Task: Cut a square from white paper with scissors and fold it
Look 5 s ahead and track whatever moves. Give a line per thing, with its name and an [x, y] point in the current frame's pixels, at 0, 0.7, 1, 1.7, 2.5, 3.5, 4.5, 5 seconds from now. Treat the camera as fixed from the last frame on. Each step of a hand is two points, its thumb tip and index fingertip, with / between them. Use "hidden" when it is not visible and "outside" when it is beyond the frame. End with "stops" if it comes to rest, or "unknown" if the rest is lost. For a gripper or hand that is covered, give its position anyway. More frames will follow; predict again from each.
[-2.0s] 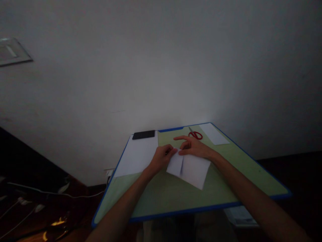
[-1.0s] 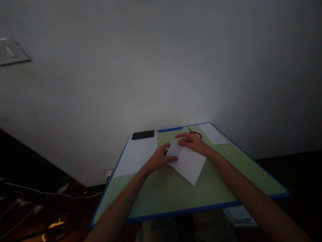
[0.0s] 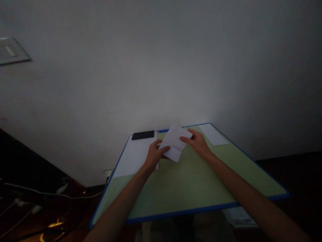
folded white paper: [175, 143] [173, 139] [167, 139] [172, 138] [174, 140] [177, 142] stops
left hand: [171, 146]/[167, 144] [165, 145]/[167, 144] [164, 146]/[166, 143] [168, 140]/[169, 145] [168, 140]/[169, 145] [175, 147]/[174, 150] [171, 143]/[170, 147] [171, 142]/[170, 147]
right hand: [180, 138]/[182, 134] [179, 143]/[179, 143] [181, 144]/[176, 142] [177, 140]/[177, 139] [178, 139]/[176, 138] [176, 143]/[175, 142] stops

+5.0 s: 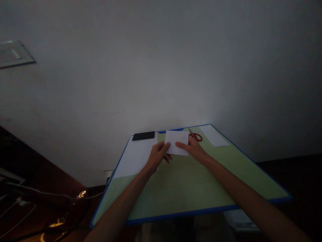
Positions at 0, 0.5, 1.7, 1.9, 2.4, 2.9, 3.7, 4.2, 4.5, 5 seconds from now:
folded white paper: [177, 143] [177, 144] [174, 143] [175, 143] [177, 142] [177, 146] [175, 146] [176, 144] [173, 142] [171, 144]
left hand: [171, 143]/[171, 148] [170, 145]/[169, 147] [168, 147]/[168, 145] [170, 148]/[174, 147] [174, 148]/[174, 144] [176, 150]/[178, 149] [175, 148]/[174, 144] [173, 147]/[175, 145] [171, 147]/[169, 135] [168, 144]/[167, 139]
right hand: [176, 144]/[175, 141] [177, 145]/[175, 143] [179, 153]/[174, 139] [175, 149]/[177, 143] [174, 146]/[175, 143] [173, 151]/[170, 145] [174, 150]/[170, 147] [174, 147]/[171, 141] [176, 145]/[172, 140] [176, 150]/[172, 140]

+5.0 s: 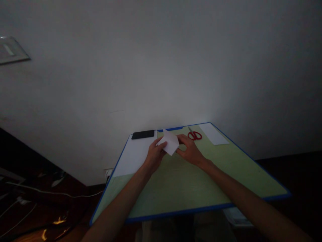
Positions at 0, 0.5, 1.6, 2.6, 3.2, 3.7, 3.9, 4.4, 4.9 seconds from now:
folded white paper: [170, 143] [170, 145] [173, 144] [172, 144] [175, 148] [175, 150] [175, 149] [173, 146] [173, 144]
left hand: [167, 142]/[166, 138] [166, 140]/[167, 142] [163, 141]/[165, 139] [166, 141]/[168, 140] [170, 143]/[171, 143] [170, 144]/[171, 144] [171, 143]/[170, 145] [164, 137]/[168, 141] [166, 138]/[168, 143]
right hand: [175, 149]/[171, 139] [174, 144]/[171, 141] [182, 141]/[176, 139] [183, 144]/[174, 144] [176, 142]/[173, 140] [175, 145]/[174, 146] [175, 144]/[174, 145] [172, 156]/[168, 139] [177, 141]/[173, 145]

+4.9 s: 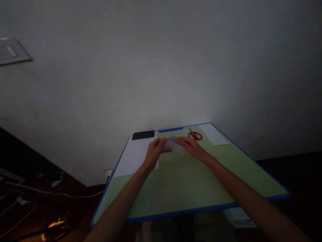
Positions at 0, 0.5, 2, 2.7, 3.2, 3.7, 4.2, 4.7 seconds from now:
folded white paper: [174, 145] [176, 148] [177, 147] [177, 151] [179, 152] [181, 155] stops
left hand: [166, 138]/[168, 143] [171, 147]/[170, 144] [172, 144]/[171, 145] [173, 146]/[173, 146] [172, 147]/[174, 147] [174, 148]/[175, 149] stops
right hand: [177, 141]/[173, 145] [179, 139]/[174, 136] [178, 141]/[177, 137] [176, 142]/[173, 139] [175, 143]/[174, 142] [178, 141]/[176, 140] [179, 141]/[182, 145] [181, 142]/[191, 148]

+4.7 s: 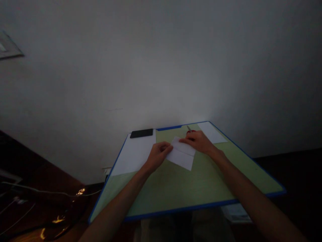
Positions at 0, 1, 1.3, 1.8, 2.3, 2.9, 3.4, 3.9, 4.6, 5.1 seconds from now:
folded white paper: [182, 153] [176, 146] [180, 144] [176, 151] [171, 145] [175, 145] [176, 147] [172, 146] [173, 146] [172, 142]
left hand: [174, 147]/[172, 150] [166, 140]/[165, 141] [172, 149]/[170, 147] [175, 148]/[178, 147] [168, 142]/[174, 140] [177, 152]/[172, 135] [180, 155]/[172, 136] unknown
right hand: [179, 141]/[190, 146] [177, 143]/[176, 141] [178, 137]/[179, 133] [174, 141]/[170, 138] [172, 146]/[169, 141] [173, 141]/[175, 143] [175, 140]/[175, 143] [177, 147]/[170, 136] [173, 142]/[173, 141] [173, 143]/[172, 139]

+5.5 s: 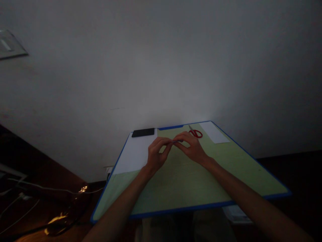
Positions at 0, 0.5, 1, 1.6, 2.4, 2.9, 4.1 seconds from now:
folded white paper: [174, 142] [172, 145] [172, 148] [174, 149] [176, 154] [178, 145] [176, 148]
right hand: [175, 144]/[173, 142] [175, 144]/[171, 142] [175, 144]/[172, 142] [176, 143]/[175, 143] [175, 143]/[175, 144] [181, 136]/[181, 139] [175, 146]/[176, 147]

